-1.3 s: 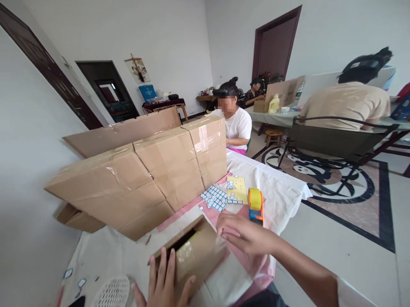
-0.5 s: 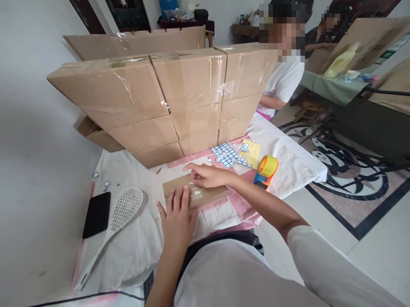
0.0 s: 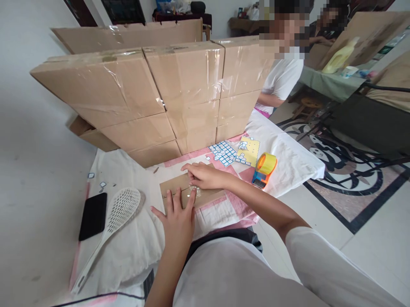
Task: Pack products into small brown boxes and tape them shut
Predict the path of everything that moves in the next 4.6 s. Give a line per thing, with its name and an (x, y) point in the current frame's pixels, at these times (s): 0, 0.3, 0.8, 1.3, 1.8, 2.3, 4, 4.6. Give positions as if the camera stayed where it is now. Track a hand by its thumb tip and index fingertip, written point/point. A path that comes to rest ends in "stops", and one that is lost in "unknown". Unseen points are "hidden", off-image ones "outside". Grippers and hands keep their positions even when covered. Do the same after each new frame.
strip of clear tape: (192, 190) (197, 184) (197, 184) (197, 184) (197, 184) (197, 184) hidden hidden
left hand: (190, 206)/(195, 190) (194, 206)/(198, 191) (197, 203)/(201, 190) (197, 203)/(202, 189) (198, 202)/(202, 189) (198, 203)/(202, 188) (181, 209)/(184, 195) (195, 207)/(198, 195)
right hand: (191, 181)/(181, 173) (201, 164)/(202, 146) (239, 152)/(234, 150) (229, 160)/(230, 156) (235, 159)/(230, 159) (234, 159)/(229, 159) (223, 167)/(217, 165) (215, 172)/(209, 171)

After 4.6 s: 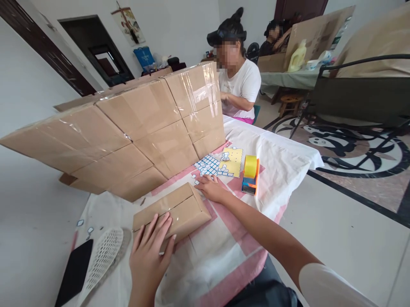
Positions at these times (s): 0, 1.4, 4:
small brown cardboard box: (172, 216) (171, 211) (339, 180)
left hand: (171, 234)/(172, 218) (174, 228)/(172, 213) (204, 221)/(204, 209)
right hand: (200, 188)/(194, 189) (202, 189)/(200, 190) (343, 213)/outside

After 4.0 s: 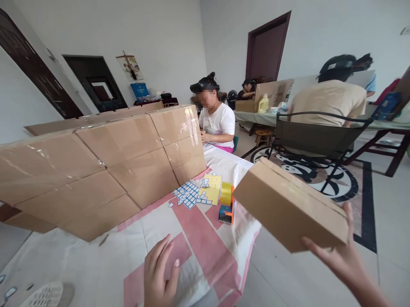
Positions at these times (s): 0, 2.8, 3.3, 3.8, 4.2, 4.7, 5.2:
small brown cardboard box: (291, 205) (217, 154) stops
small brown cardboard box: (31, 222) hidden hidden hidden outside outside outside
colorful plastic product packet: hidden (43, 232) (112, 245) (222, 191) (162, 212) (139, 264) (148, 257)
right hand: (299, 237)/(344, 202) (18, 266)/(11, 249) (134, 244)/(134, 239) (256, 197)/(260, 196) (207, 193)/(212, 190) (168, 233)/(159, 236) (180, 219)/(176, 209)

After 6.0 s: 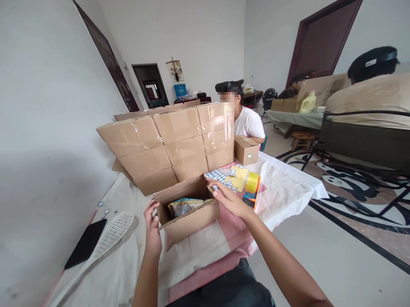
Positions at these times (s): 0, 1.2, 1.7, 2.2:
left hand: (156, 215)/(157, 205) (166, 218)/(159, 201) (171, 213)/(163, 194) (204, 209)/(197, 197)
right hand: (213, 191)/(208, 188) (208, 194)/(207, 176) (207, 184)/(203, 185) (211, 191)/(207, 187)

